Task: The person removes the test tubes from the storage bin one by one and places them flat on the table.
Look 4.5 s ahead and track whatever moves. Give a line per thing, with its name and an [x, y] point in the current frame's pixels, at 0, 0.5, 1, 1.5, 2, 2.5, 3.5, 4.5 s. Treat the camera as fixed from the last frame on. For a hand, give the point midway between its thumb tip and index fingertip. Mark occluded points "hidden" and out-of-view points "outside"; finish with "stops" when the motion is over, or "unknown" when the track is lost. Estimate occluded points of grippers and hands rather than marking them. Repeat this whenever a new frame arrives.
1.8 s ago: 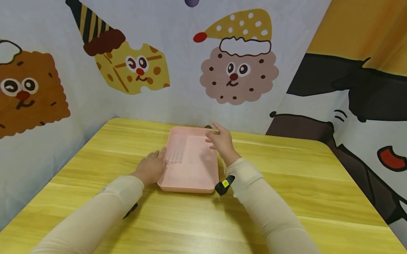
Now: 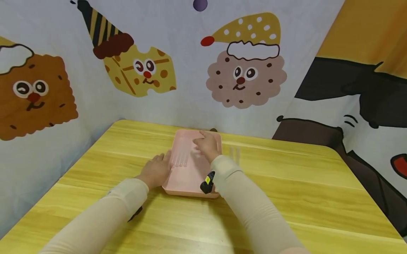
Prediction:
right hand: [198, 135] [195, 137] [195, 140] [193, 142] [192, 143] [191, 144] [191, 148] [192, 150]

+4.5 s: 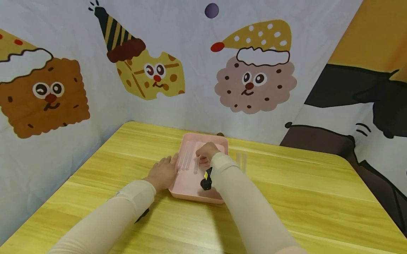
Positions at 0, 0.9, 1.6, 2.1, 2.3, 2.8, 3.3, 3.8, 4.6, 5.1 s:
clear test tube: [197, 159] [199, 159] [206, 153] [213, 152] [216, 151] [222, 152] [228, 153] [234, 154] [246, 159] [250, 161]
right hand: [199, 154] [203, 147] [209, 144] [215, 143] [218, 143] [225, 143] [231, 144] [237, 145] [249, 149] [254, 154]

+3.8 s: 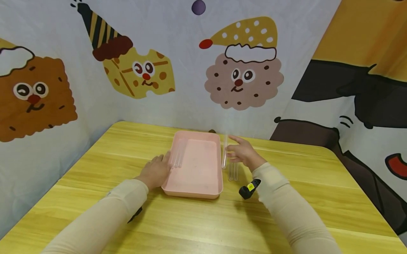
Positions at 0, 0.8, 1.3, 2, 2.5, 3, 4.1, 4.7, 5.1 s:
clear test tube: [225, 150] [237, 154] [241, 156] [243, 161] [243, 163] stops
right hand: [228, 142] [240, 145] [245, 150] [246, 155] [246, 156] [246, 158] [245, 159] [245, 156] [246, 150]

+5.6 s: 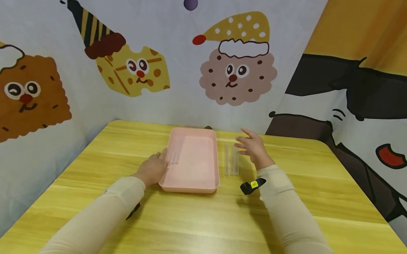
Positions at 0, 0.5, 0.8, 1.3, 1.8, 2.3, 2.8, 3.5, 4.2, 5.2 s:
right hand: [241, 131] [231, 126] [225, 124] [212, 123] [203, 125] [193, 129] [189, 134] [185, 138] [183, 141] [182, 142]

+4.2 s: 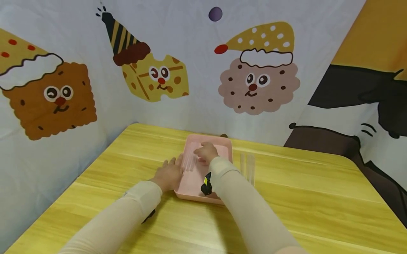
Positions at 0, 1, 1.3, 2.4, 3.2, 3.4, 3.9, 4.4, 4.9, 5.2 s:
clear test tube: [194, 157] [195, 158] [195, 157] [198, 157] [204, 153] [205, 151] [207, 150] [213, 147] [221, 146] [226, 147]
right hand: [199, 147] [198, 148] [198, 148] [199, 147] [207, 143] [208, 142] [211, 141] [216, 139] [225, 137] [229, 139]

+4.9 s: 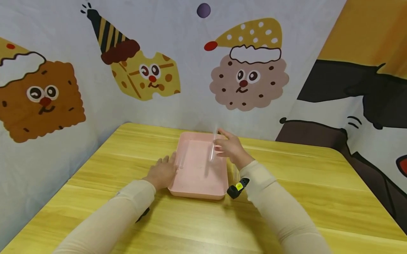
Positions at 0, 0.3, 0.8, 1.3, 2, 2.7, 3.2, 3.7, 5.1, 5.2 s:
clear test tube: [214, 143] [218, 144] [224, 147] [232, 149] [243, 154] [251, 158] [253, 162] [253, 165] stops
right hand: [217, 134] [222, 136] [228, 138] [236, 141] [248, 146] [255, 150] [257, 155] [256, 157] stops

